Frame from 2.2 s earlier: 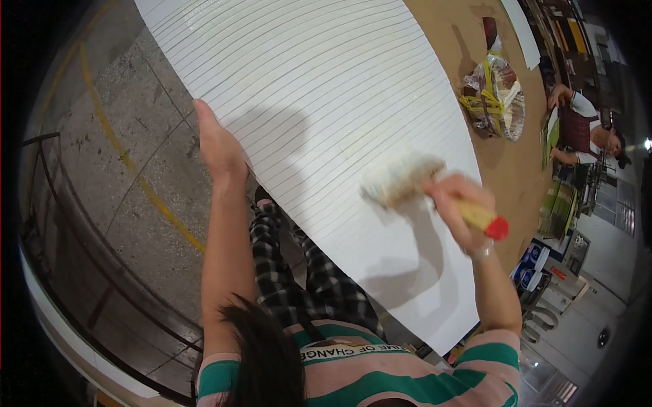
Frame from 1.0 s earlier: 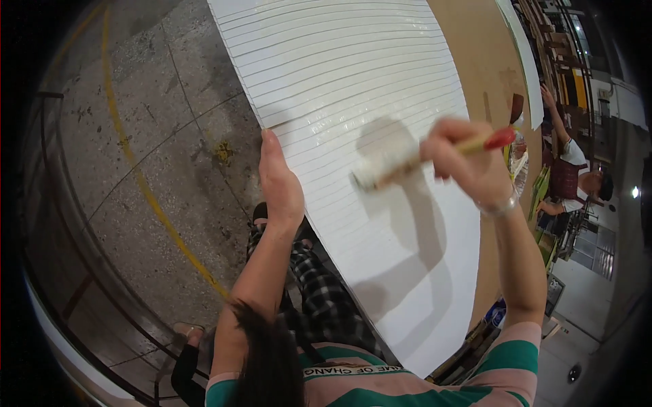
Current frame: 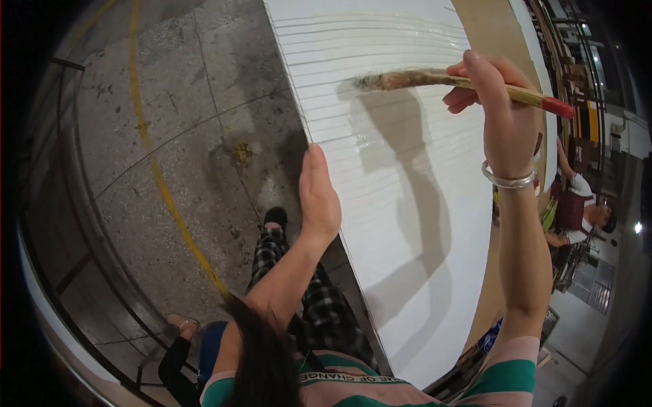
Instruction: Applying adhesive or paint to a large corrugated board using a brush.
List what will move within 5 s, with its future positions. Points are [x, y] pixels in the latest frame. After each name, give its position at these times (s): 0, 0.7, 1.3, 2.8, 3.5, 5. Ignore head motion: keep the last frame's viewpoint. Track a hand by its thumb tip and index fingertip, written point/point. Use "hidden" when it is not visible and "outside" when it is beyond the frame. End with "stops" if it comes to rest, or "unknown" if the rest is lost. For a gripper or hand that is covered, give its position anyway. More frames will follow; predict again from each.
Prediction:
wide paintbrush with red-tipped wooden handle: [456, 82] [426, 71] [448, 179] [434, 292] [457, 305] [509, 166]
left hand: [311, 146]/[329, 132] [313, 145]/[336, 137] [309, 145]/[327, 134] [309, 169]/[327, 149] [312, 198]/[323, 173] [296, 221]/[294, 203]
right hand: [460, 55]/[452, 71] [419, 54]/[433, 72] [444, 174]/[457, 181] [427, 287]/[441, 289] [454, 300]/[463, 301] [513, 160]/[506, 163]

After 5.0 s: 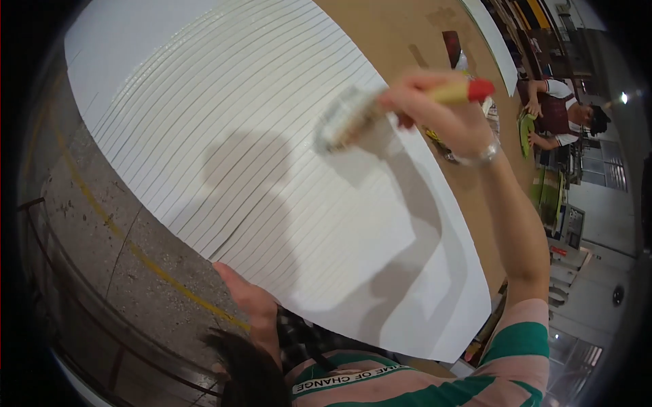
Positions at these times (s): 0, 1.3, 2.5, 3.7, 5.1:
wide paintbrush with red-tipped wooden handle: [397, 104] [466, 215] [394, 249] [403, 309] [450, 291]
left hand: [219, 267]/[222, 245] [197, 274]/[205, 245] [201, 251]/[212, 220] [269, 275]/[279, 240] [258, 282]/[262, 249]
right hand: [396, 94]/[393, 102] [459, 205]/[455, 212] [387, 236]/[400, 237] [394, 307]/[405, 302] [453, 292]/[452, 289]

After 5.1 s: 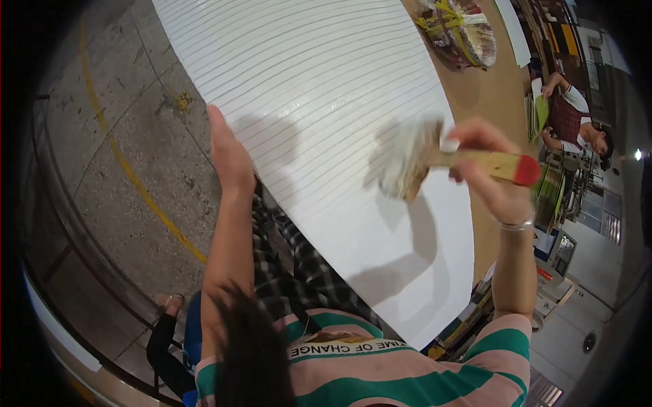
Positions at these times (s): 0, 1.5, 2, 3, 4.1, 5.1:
wide paintbrush with red-tipped wooden handle: [448, 161] [448, 72] [464, 103] [493, 204] [506, 270] [513, 304]
plastic-wrapped glue pot with handle and yellow straps: [458, 30] [458, 30] [458, 30] [458, 30] [480, 90] [499, 185]
left hand: [210, 111]/[231, 98] [222, 159]/[232, 139] [226, 157]/[222, 141] [163, 129]/[163, 106] [445, 39]/[450, 35] [424, 6]/outside
right hand: [452, 164]/[450, 157] [455, 62]/[444, 70] [471, 83]/[462, 97] [520, 191]/[498, 206] [534, 290]/[516, 278] [538, 323]/[523, 312]

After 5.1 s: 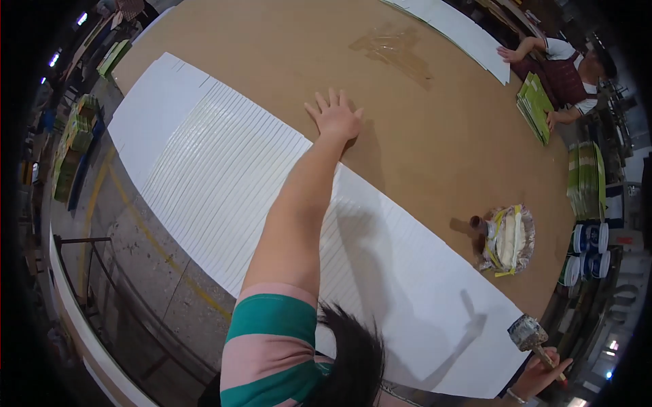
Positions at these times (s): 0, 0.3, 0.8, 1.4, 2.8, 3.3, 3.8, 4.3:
wide paintbrush with red-tipped wooden handle: [539, 350] [539, 355] [536, 381] [534, 379] [520, 406] [518, 404] [525, 401] [546, 347]
left hand: [360, 112]/[338, 93] [400, 141]/[383, 117] [372, 120]/[366, 116] [368, 107]/[361, 106] [610, 195]/[611, 189] [617, 257]/[619, 243] [519, 171]/[518, 172] [221, 213]/[218, 204]
right hand: [570, 358]/[550, 355] [570, 365]/[547, 358] [560, 394]/[541, 387] [561, 393]/[542, 386] outside outside outside [569, 360]/[554, 354]

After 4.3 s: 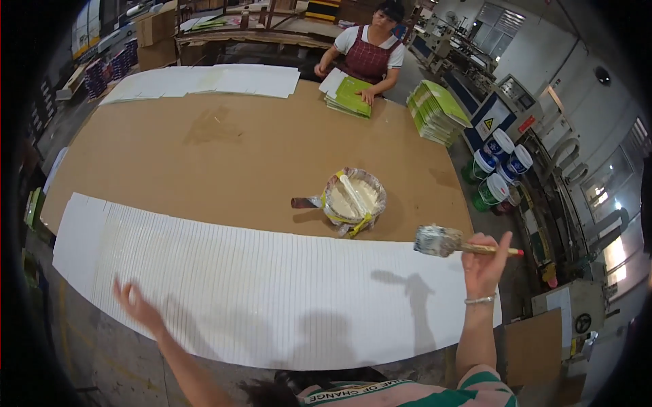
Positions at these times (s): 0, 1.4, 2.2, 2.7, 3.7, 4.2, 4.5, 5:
wide paintbrush with red-tipped wooden handle: [467, 247] [414, 168] [399, 155] [361, 182] [378, 168] [371, 175] [284, 257] [341, 311]
left hand: [135, 286]/[134, 282] [259, 356]/[257, 357] [285, 347]/[280, 349] [297, 269]/[291, 270] [308, 331]/[302, 334] [268, 376]/[275, 371] [202, 370]/[206, 349] [179, 353]/[187, 338]
right hand: [513, 235]/[481, 246] [442, 147]/[415, 158] [401, 134]/[395, 149] [353, 171]/[357, 183] [393, 146]/[387, 157] [392, 152]/[374, 164] [290, 228]/[282, 244] [331, 306]/[331, 307]

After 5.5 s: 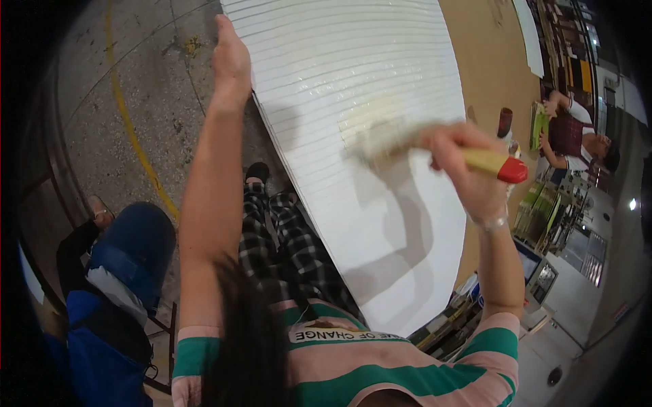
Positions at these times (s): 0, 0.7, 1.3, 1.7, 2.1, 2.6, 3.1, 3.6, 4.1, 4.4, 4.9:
wide paintbrush with red-tipped wooden handle: [433, 148] [392, 59] [395, 166] [409, 179] [414, 217] [408, 194] [442, 206] [469, 85] [453, 94] [451, 13] outside
left hand: [217, 16]/[243, 18] [231, 12]/[260, 16] [224, 10]/[248, 13] [223, 2]/[246, 4] [222, 2]/[235, 6] outside/[255, 3] [212, 11]/[230, 16] [224, 16]/[239, 20] [211, 42]/[231, 36] [223, 43]/[247, 42] [219, 48]/[236, 45]
right hand: [426, 155]/[430, 161] [384, 74]/[398, 84] [383, 157]/[403, 161] [394, 173]/[411, 177] [399, 216]/[415, 218] [395, 194]/[414, 196] [437, 201]/[442, 205] [477, 80]/[474, 92] [438, 88]/[449, 102] outside/[458, 16] outside

